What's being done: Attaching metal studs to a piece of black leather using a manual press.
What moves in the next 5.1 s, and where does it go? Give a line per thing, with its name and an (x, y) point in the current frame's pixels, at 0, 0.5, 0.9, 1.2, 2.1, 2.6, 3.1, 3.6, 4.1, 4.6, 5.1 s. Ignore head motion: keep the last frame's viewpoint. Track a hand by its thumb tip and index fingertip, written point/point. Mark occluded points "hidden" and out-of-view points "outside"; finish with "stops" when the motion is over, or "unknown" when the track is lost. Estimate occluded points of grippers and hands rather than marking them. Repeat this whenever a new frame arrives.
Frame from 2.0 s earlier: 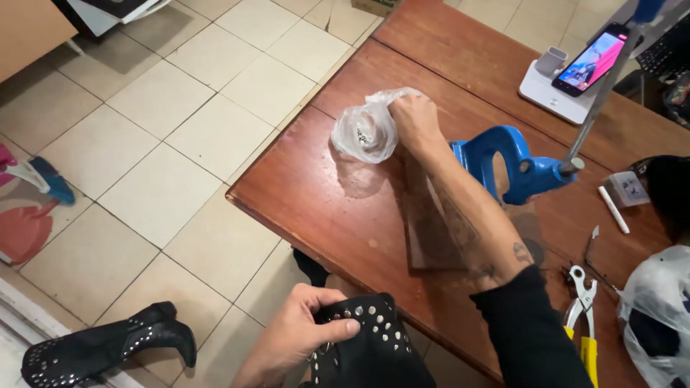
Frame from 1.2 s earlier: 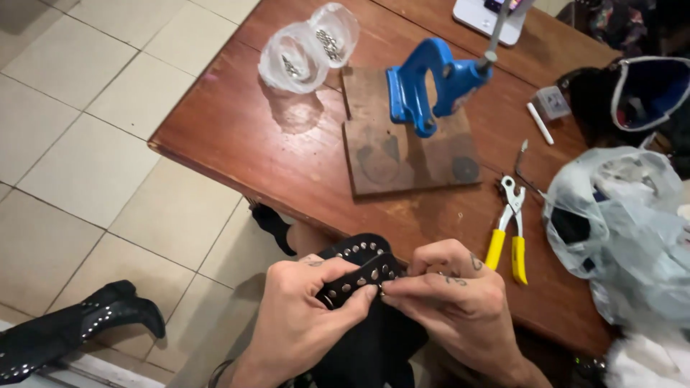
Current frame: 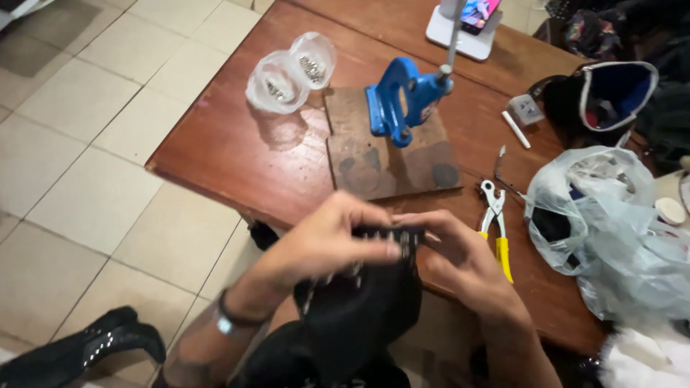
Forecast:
black studded leather boot: (361, 302) (381, 218) (381, 202) (378, 203) (379, 200) (375, 198) (371, 200) (371, 194) (365, 208) (329, 276) (314, 279)
metal lever of the blue hand press: (456, 24) (456, 24) (456, 24) (456, 24) (456, 24) (483, 88) (506, 145) (506, 41) (457, 11) stops
left hand: (394, 254)/(396, 249) (410, 141)/(406, 144) (406, 122)/(400, 127) (405, 123)/(397, 125) (408, 134)/(406, 123) (405, 132)/(402, 120) (401, 132)/(399, 119) (402, 131)/(401, 112) (396, 146)/(378, 124) (324, 279)/(321, 258) (312, 273)/(305, 245)
right hand: (415, 257)/(406, 220) (426, 146)/(419, 148) (421, 132)/(417, 131) (419, 131)/(418, 131) (447, 104)/(447, 102) unknown

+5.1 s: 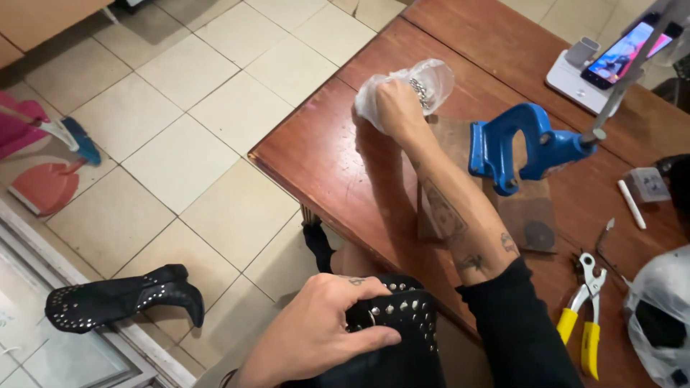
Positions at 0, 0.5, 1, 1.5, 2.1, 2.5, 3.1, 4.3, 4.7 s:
black studded leather boot: (397, 347) (390, 353) (392, 374) outside outside outside (380, 309) (367, 370) outside
left hand: (397, 340)/(392, 304) (397, 335)/(396, 300) (401, 330)/(402, 301) (421, 351)/(408, 326) (413, 365)/(399, 337) (391, 360)/(393, 335) (366, 290)/(362, 287) (371, 336)/(368, 318) outside
right hand: (386, 100)/(386, 102) (394, 103)/(393, 104) (398, 132)/(404, 134) (433, 327)/(426, 319) (433, 346)/(425, 336) (412, 347)/(406, 345) (433, 151)/(432, 144) (438, 318)/(455, 321) outside

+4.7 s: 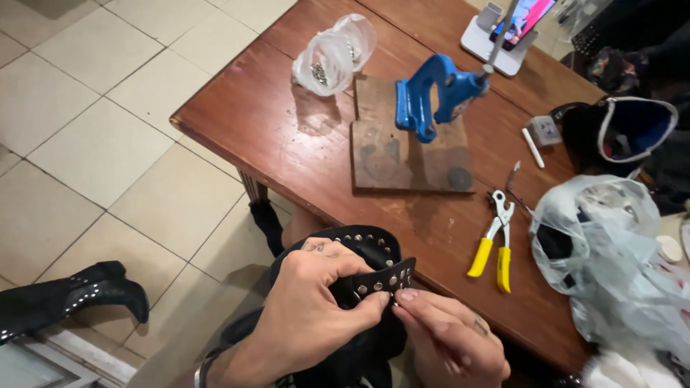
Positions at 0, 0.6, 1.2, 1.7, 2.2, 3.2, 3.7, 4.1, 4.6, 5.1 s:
black studded leather boot: (356, 318) (364, 314) (345, 322) (383, 322) (410, 218) (408, 200) (411, 184) (405, 187) stops
metal lever of the blue hand press: (505, 24) (505, 24) (505, 24) (505, 24) (505, 24) (505, 24) (505, 24) (515, 36) (535, 59) (539, 72)
small silver stud: (395, 302) (405, 312) (400, 323) hidden hidden hidden hidden hidden hidden hidden
left hand: (379, 300)/(371, 285) (397, 319)/(388, 304) (392, 343)/(390, 326) (426, 287)/(432, 270) (443, 152)/(437, 155) (444, 132)/(445, 117) (443, 130)/(444, 116) (439, 129)/(437, 115) stops
right hand: (398, 303)/(426, 306) (411, 309)/(472, 325) (412, 320)/(466, 319) (455, 287)/(445, 263) (457, 154)/(448, 161) (450, 136)/(444, 135) (472, 120)/(479, 108) unknown

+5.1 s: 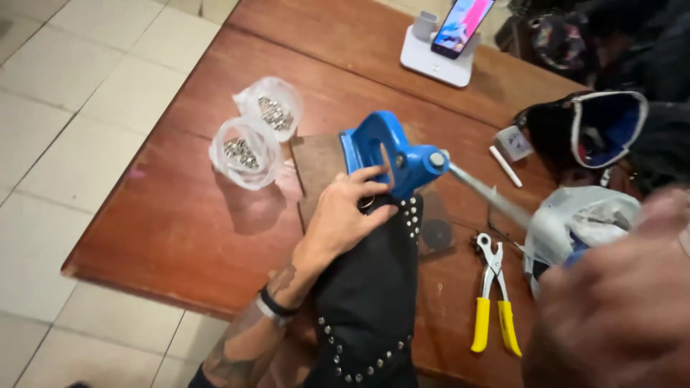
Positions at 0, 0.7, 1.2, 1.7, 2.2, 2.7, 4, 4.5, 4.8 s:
black studded leather boot: (369, 300) (366, 314) outside outside outside outside outside outside outside
metal lever of the blue hand press: (515, 212) (463, 46) stops
left hand: (389, 205)/(385, 183) (393, 218)/(377, 174) outside outside outside outside outside outside outside
right hand: (558, 166)/(547, 160) (410, 219)/(407, 209) outside/(372, 383) (237, 157)/(232, 157) (244, 148)/(247, 149) (239, 146)/(243, 144) outside outside outside

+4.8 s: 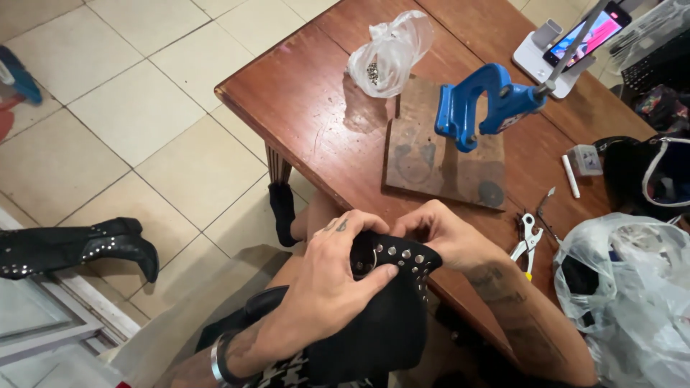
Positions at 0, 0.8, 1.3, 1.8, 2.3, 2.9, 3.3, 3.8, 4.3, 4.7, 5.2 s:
black studded leather boot: (375, 321) (376, 336) (381, 325) (371, 316) (363, 242) (359, 195) (334, 193) (348, 197) (359, 217) (383, 265) (399, 321)
small silver stud: hidden hidden hidden hidden hidden hidden hidden hidden hidden (428, 292) (454, 360)
left hand: (392, 269)/(381, 228) (396, 288)/(390, 249) (398, 282)/(393, 244) (378, 270)/(375, 248) (350, 221)/(347, 209) (330, 200)/(332, 191) (294, 195)/(301, 195) (321, 192)/(321, 191) (348, 197)/(347, 196) (418, 280)/(416, 271) (453, 368)/(446, 353)
right hand: (399, 261)/(395, 258) (410, 277)/(409, 277) (405, 277)/(396, 270) (395, 268)/(387, 263) (372, 211)/(370, 203) (409, 101)/(413, 93) (420, 28)/(414, 22) (409, 34)/(412, 36) (444, 21)/(446, 18) (422, 286)/(443, 282) (454, 355)/(472, 354)

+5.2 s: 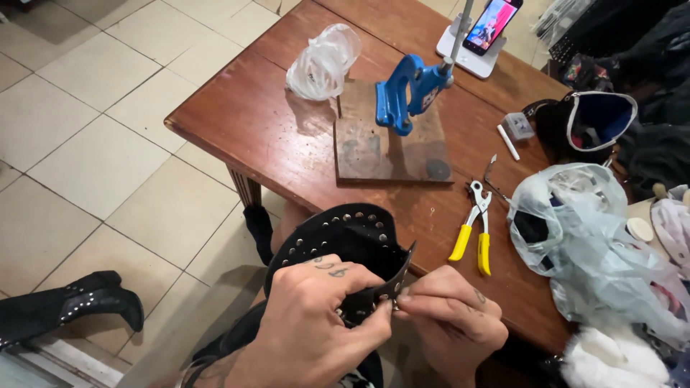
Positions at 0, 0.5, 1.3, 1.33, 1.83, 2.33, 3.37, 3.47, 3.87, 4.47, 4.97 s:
black studded leather boot: (340, 280) (327, 281) (397, 211) (395, 208) (393, 182) (397, 177) (386, 171) (382, 173) (379, 174) (383, 172) (386, 169)
metal lever of the blue hand press: (461, 24) (461, 24) (461, 24) (461, 24) (461, 24) (461, 24) (487, 78) (490, 84) (503, 110) (496, 70) (477, 13)
left hand: (385, 305)/(376, 293) (388, 327)/(382, 315) (414, 149)/(414, 152) (412, 146)/(412, 150) (414, 121)/(410, 125) (419, 111)/(421, 85) (410, 121)/(411, 101) (408, 121)/(408, 102) (405, 121)/(407, 103) (406, 121)/(407, 103) (383, 87)/(388, 71)
right hand: (397, 303)/(407, 295) (399, 312)/(408, 303) (435, 153)/(434, 157) (435, 148)/(432, 152) (431, 128)/(427, 133) (429, 127)/(426, 131) unknown

